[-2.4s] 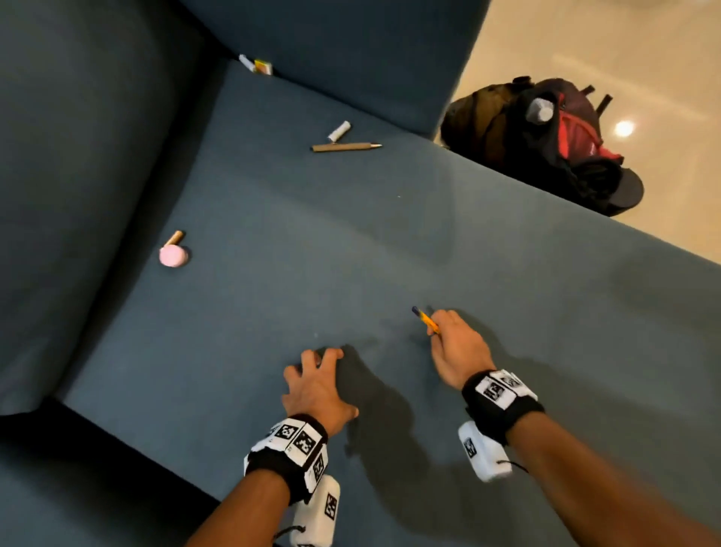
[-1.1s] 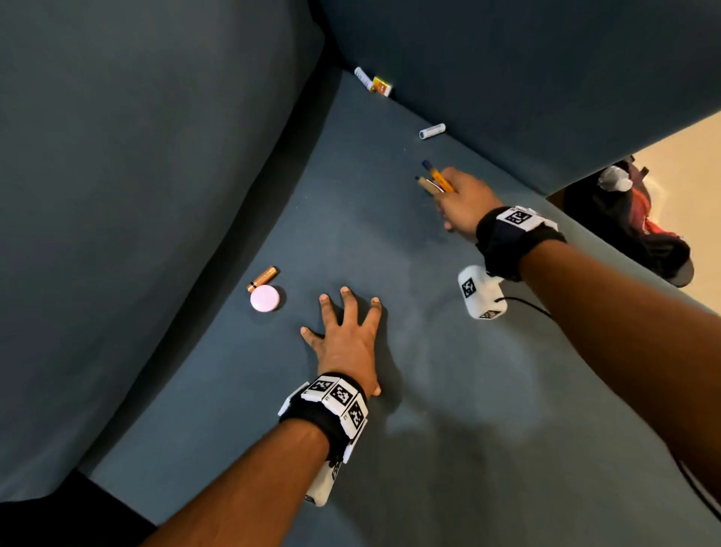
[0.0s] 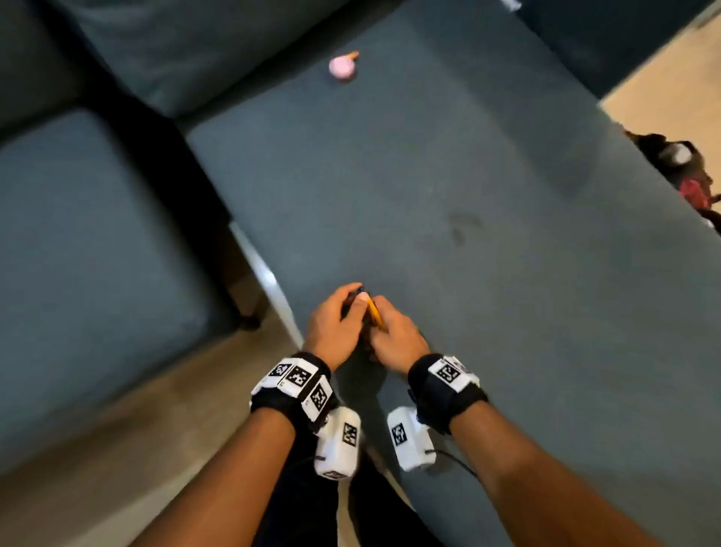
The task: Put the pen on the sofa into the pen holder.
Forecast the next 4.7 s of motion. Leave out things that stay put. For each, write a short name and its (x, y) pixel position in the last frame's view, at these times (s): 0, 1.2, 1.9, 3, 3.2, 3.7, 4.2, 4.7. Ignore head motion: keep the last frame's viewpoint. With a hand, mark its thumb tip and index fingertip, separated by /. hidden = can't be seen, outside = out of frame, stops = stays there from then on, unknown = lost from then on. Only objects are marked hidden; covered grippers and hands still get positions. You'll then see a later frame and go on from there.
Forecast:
orange pen with black tip: (374, 311) outside outside outside outside outside outside outside
left hand: (369, 296)/(364, 287) outside outside outside outside outside outside outside
right hand: (368, 326)/(360, 313) outside outside outside outside outside outside outside

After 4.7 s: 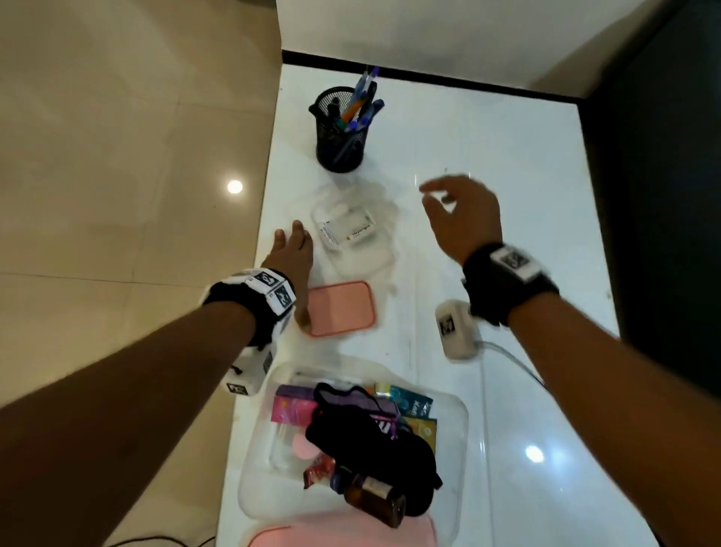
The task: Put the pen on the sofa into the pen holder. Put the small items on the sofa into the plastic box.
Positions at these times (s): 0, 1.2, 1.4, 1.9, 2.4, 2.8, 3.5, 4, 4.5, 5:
left hand: (308, 311)/(302, 228) outside outside outside outside outside outside outside outside outside
right hand: (424, 196)/(419, 188) outside outside outside unknown

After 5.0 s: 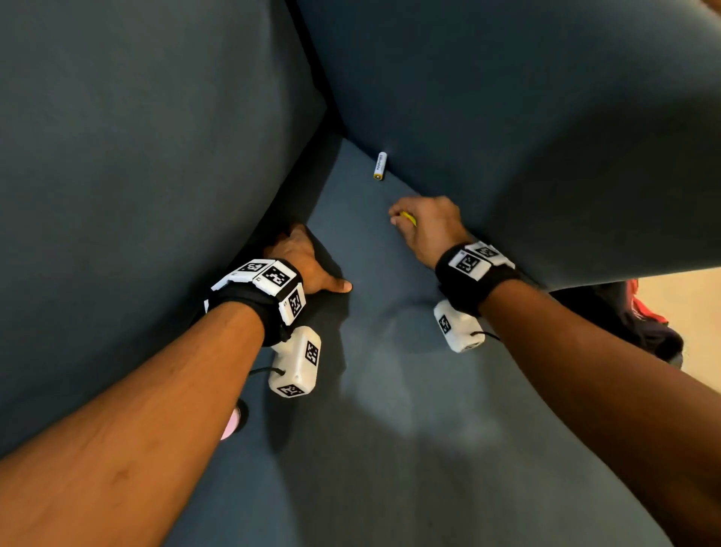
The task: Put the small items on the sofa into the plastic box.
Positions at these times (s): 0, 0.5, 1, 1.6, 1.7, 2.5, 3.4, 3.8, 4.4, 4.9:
small round pink container: (230, 422) (230, 422) (230, 422) (230, 422) (230, 422) (191, 489) outside outside hidden hidden
white battery: (380, 166) (387, 239) (395, 323) hidden hidden hidden hidden hidden hidden hidden
small yellow packet: (408, 218) hidden hidden (412, 388) (408, 395) hidden hidden hidden hidden hidden
left hand: (348, 287)/(293, 230) (346, 287)/(293, 231) (353, 280)/(297, 241) (375, 397)/(367, 377) (376, 421)/(368, 403) outside outside unknown
right hand: (396, 216)/(390, 211) (379, 173)/(375, 166) (384, 323)/(376, 311) (388, 379)/(379, 363) (387, 393)/(378, 371) (184, 523)/(190, 478) outside outside unknown

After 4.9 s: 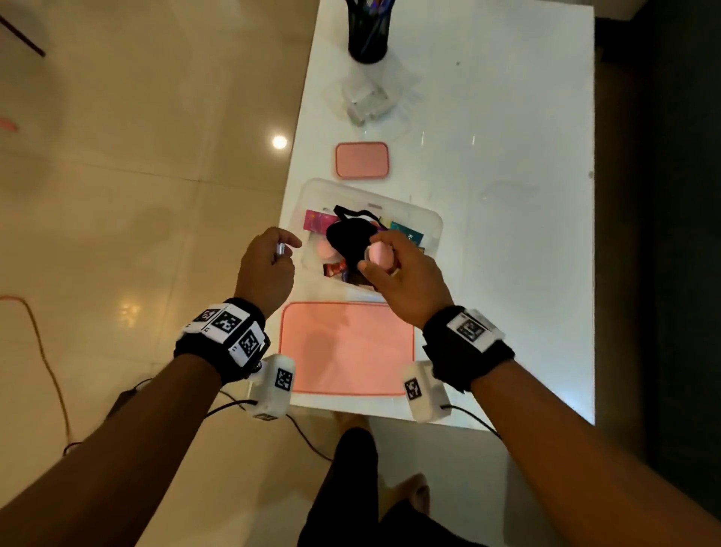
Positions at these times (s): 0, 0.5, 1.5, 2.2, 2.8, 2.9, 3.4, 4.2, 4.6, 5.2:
small round pink container: (380, 256) (321, 255) (315, 268) (315, 268) (315, 268) (315, 268) hidden hidden hidden hidden
left hand: (281, 262)/(302, 249) (268, 266)/(288, 250) (324, 186)/(345, 165) (378, 89)/(393, 83) (370, 82)/(380, 84) (373, 81)/(383, 85) (506, 189)/(516, 183) outside outside outside
right hand: (364, 265)/(375, 247) (309, 258)/(311, 241) (437, 184)/(429, 169) (436, 235)/(454, 167) (435, 234)/(454, 163) (434, 235)/(454, 162) (471, 219)/(456, 196) outside outside outside

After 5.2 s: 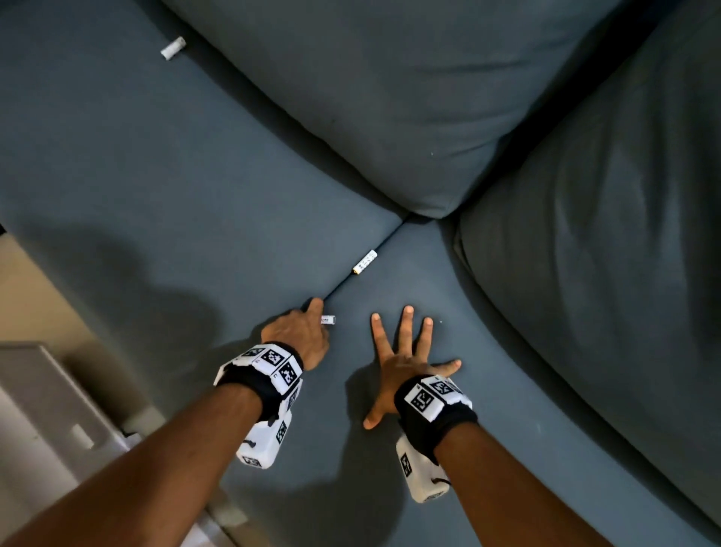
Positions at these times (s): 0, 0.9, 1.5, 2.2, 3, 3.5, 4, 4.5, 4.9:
white battery: (327, 319) (180, 239) (98, 196) (107, 193) (242, 377) outside outside outside outside
white battery: (364, 262) (264, 239) hidden hidden hidden hidden hidden hidden hidden
white battery: (173, 47) (173, 47) (173, 47) (178, 160) hidden hidden hidden hidden hidden
left hand: (322, 323)/(316, 314) (186, 224)/(187, 239) (106, 181)/(74, 205) (120, 186)/(95, 199) (237, 340)/(237, 377) (216, 543)/outside outside outside outside
right hand: (368, 427)/(376, 314) (249, 260)/(250, 221) (185, 111)/(157, 75) (166, 158)/(174, 151) (313, 391)/(316, 347) (301, 488)/(310, 424) outside outside outside

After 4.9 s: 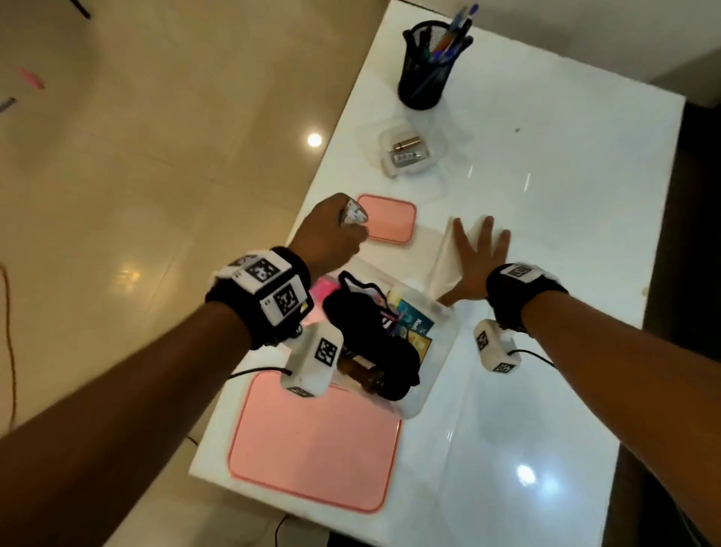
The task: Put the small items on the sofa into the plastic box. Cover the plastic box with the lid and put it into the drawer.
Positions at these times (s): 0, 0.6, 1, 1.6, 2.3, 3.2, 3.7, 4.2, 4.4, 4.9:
copper-colored battery: (407, 143) (407, 143) (407, 143) (407, 143) (388, 160) (375, 140) hidden hidden hidden hidden
white battery: (354, 213) (428, 142) hidden hidden hidden hidden hidden hidden hidden hidden
small clear plastic box: (407, 151) (407, 151) (407, 151) (402, 160) (392, 172) (376, 153) (358, 160) (362, 167) stops
small pink lid: (386, 219) (386, 219) (386, 219) (386, 219) (378, 217) (354, 210) (374, 148) (370, 161) stops
left hand: (364, 232)/(361, 225) (424, 148)/(426, 144) (437, 148)/(430, 140) (385, 185)/(399, 131) (366, 194)/(395, 141) (351, 174)/(380, 122) (344, 162)/(362, 129) (345, 159)/(362, 132) (341, 166)/(361, 134) (348, 152)/(364, 136)
right hand: (432, 307)/(458, 218) (435, 310)/(458, 215) (432, 308)/(455, 212) (431, 308)/(454, 213) (382, 236)/(415, 211) (366, 216)/(373, 210) (373, 169)/(389, 139) (365, 193)/(391, 143) (374, 200)/(393, 150) (379, 201)/(392, 155)

